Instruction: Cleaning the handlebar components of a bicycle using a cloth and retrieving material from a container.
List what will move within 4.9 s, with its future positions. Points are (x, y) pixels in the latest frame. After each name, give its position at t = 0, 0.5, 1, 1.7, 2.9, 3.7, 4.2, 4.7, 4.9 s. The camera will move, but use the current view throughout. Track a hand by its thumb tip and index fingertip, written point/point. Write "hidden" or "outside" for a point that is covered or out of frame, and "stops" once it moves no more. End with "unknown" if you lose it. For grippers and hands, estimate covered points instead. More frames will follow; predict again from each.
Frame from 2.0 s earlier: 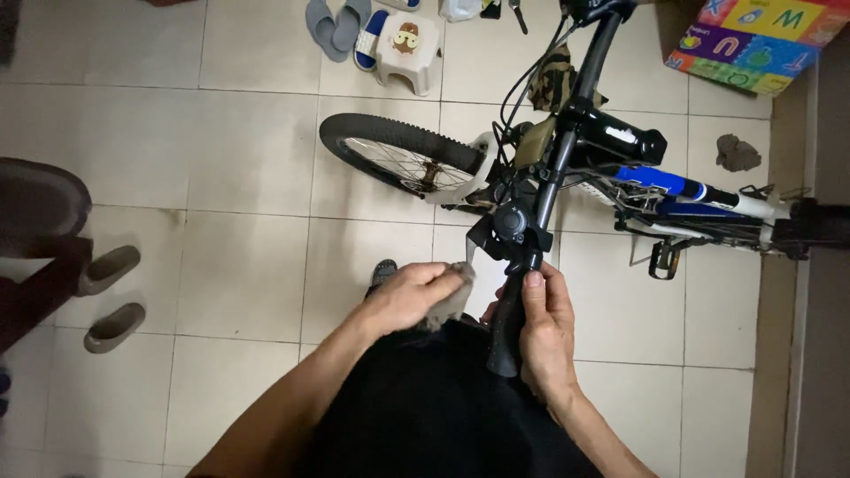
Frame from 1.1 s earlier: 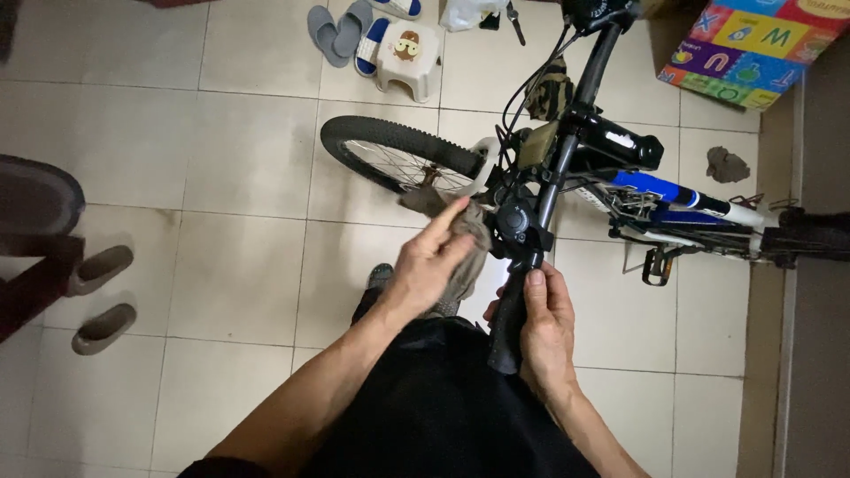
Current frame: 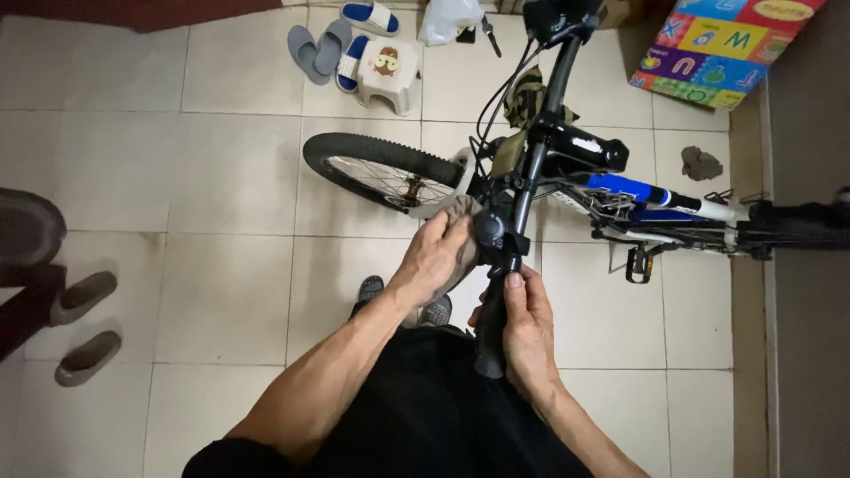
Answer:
gray-brown cleaning cloth: (460, 236) (456, 245) (459, 261) (464, 257) (399, 274) (452, 352) (469, 412) (494, 330) (507, 315)
left hand: (468, 223)/(469, 231) (474, 237)/(476, 219) (475, 267)/(462, 224) (460, 274)/(452, 226) (376, 260)/(389, 256) (453, 359)/(452, 341) (452, 298)/(432, 275) (481, 262)/(475, 265) (481, 262)/(472, 265)
right hand: (517, 274)/(498, 265) (515, 274)/(499, 264) (517, 274)/(500, 263) (517, 273)/(499, 263) (546, 279)/(505, 280) (540, 360)/(477, 320) (472, 431)/(469, 413) (492, 336)/(536, 308) (511, 307)/(527, 298)

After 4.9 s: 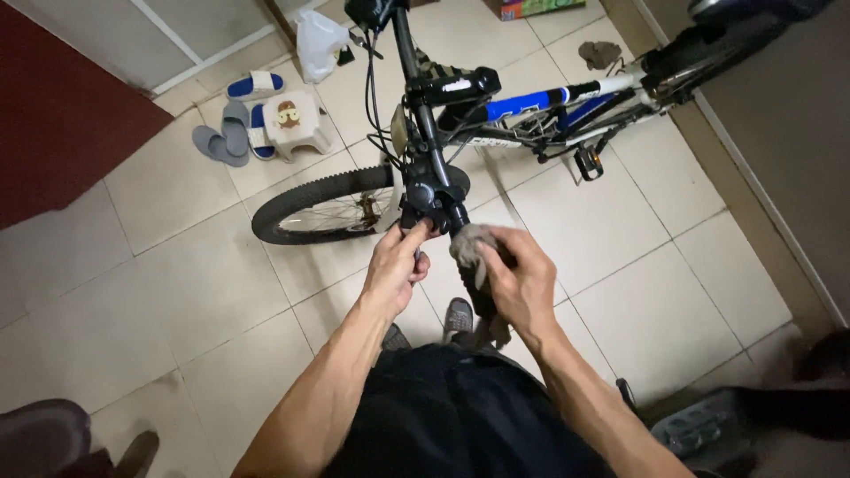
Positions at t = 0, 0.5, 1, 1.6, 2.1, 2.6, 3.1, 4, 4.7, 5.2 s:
gray-brown cleaning cloth: (474, 252) (471, 231) (466, 253) (519, 287) (480, 273) (474, 298) (488, 301) (506, 319) (502, 316) (512, 313)
left hand: (432, 223)/(428, 230) (432, 226)/(426, 231) (433, 226)/(431, 230) (438, 234)/(425, 228) (435, 226)/(431, 229) (435, 224)/(431, 230) (433, 224)/(429, 230) (464, 264)/(463, 259) (474, 264)/(475, 260) (468, 266)/(470, 260)
right hand: (473, 243)/(482, 229) (468, 240)/(475, 232) (470, 261)/(471, 259) (529, 275)/(521, 272) (475, 284)/(481, 269) (482, 306)/(477, 305) (486, 314)/(484, 308) (499, 301)/(503, 289) (498, 299)/(500, 287) (521, 293)/(517, 286)

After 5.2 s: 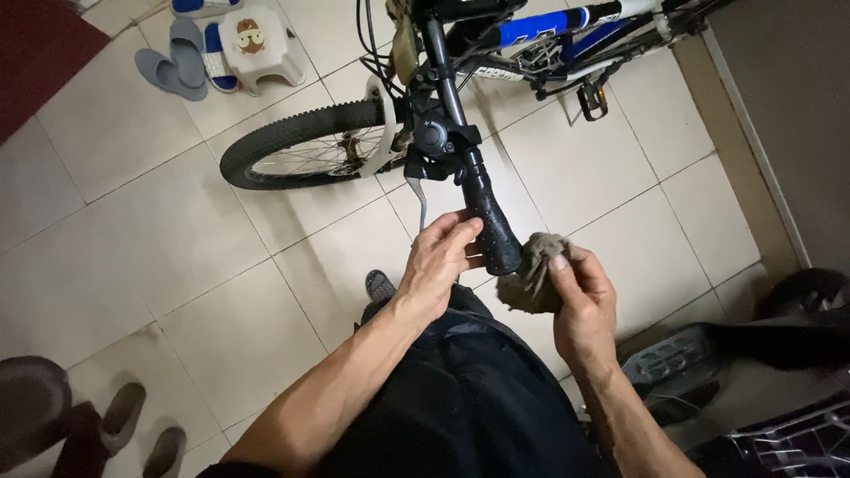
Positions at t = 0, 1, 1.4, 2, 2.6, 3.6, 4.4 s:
gray-brown cleaning cloth: (534, 274) (522, 261) (497, 207) (513, 202) (489, 210) (522, 193) (446, 233)
left hand: (484, 220)/(483, 213) (484, 221)/(485, 213) (480, 225)/(484, 213) (483, 223)/(484, 213) (482, 228)/(484, 212) (436, 288)/(451, 242) (430, 254)/(440, 222)
right hand: (547, 252)/(540, 243) (522, 272)/(527, 260) (498, 224)/(498, 209) (506, 186)/(506, 169) (491, 218)/(491, 198) (538, 176)/(546, 153) (455, 267)/(437, 206)

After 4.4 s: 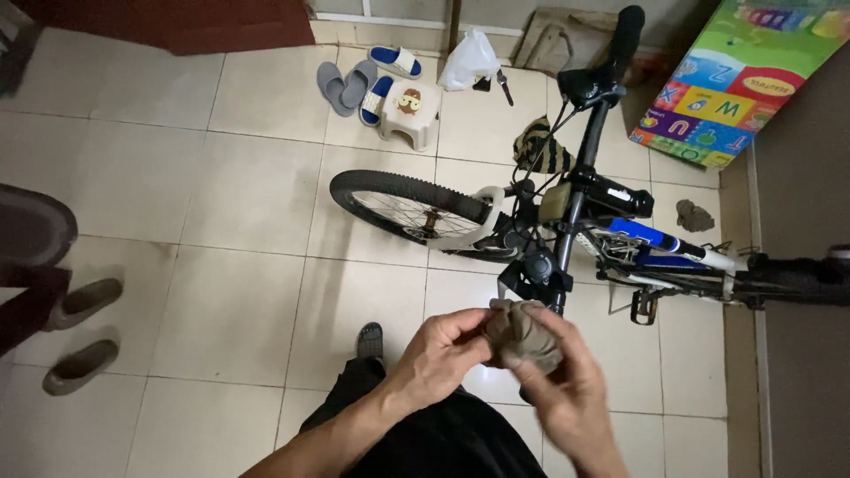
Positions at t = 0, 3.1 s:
left hand: (504, 343)/(521, 325) outside

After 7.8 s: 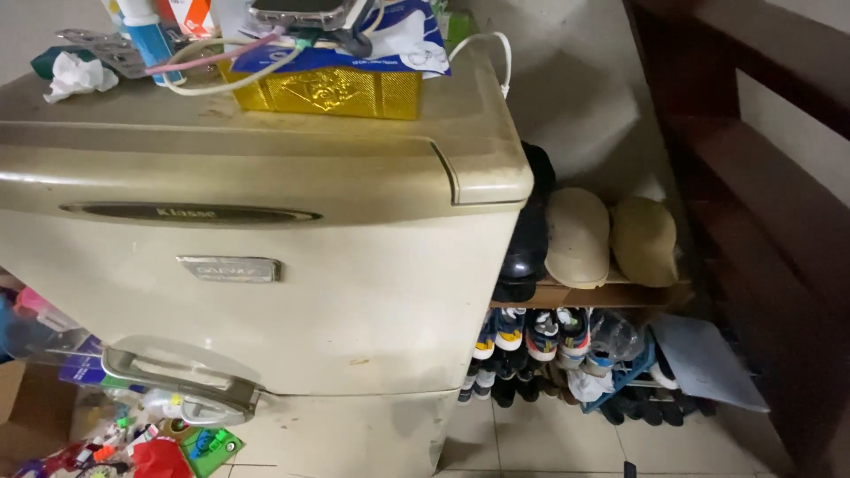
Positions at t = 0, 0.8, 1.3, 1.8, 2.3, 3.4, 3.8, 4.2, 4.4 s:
left hand: (429, 161)/(400, 110) outside/(729, 459) outside outside outside outside outside outside outside
right hand: (592, 468)/(587, 449) outside/(716, 477) outside outside outside outside outside outside outside

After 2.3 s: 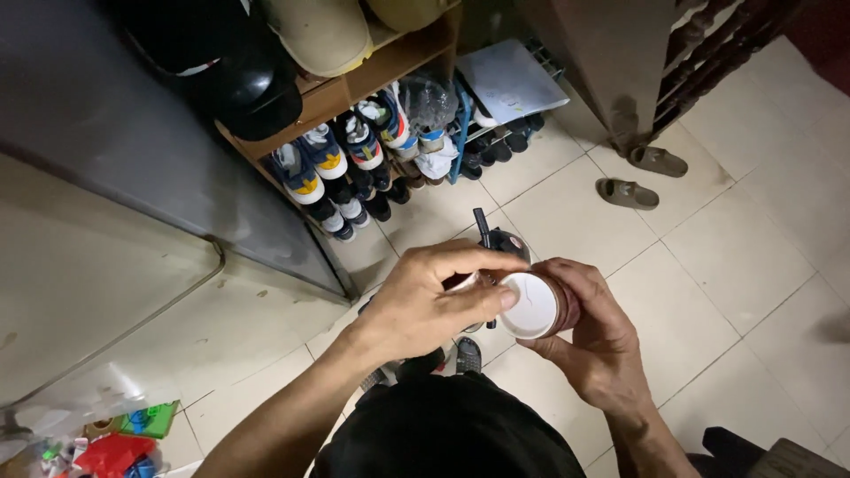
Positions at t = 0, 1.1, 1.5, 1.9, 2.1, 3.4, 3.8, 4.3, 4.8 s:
maroon toothpick container: (541, 304) (548, 301) (572, 314) (545, 316) (544, 318) (564, 324) (572, 323) stops
round maroon container lid: (461, 283) (477, 325) (476, 303) (481, 308) (479, 311) (486, 315) (474, 316) hidden hidden
left hand: (513, 295)/(527, 267) (515, 297)/(531, 268) (480, 246)/(492, 274) (490, 249)/(507, 275) (490, 251)/(507, 279) (496, 257)/(511, 284) (484, 270)/(505, 277) (502, 309)/(501, 305) (484, 293)/(487, 298)
right hand: (521, 342)/(548, 269) (528, 337)/(561, 267) (571, 365)/(583, 285) (543, 358)/(552, 295) (541, 357)/(549, 294) (559, 367)/(567, 299) (576, 367)/(584, 295) (574, 364)/(586, 293) (581, 362)/(593, 293)

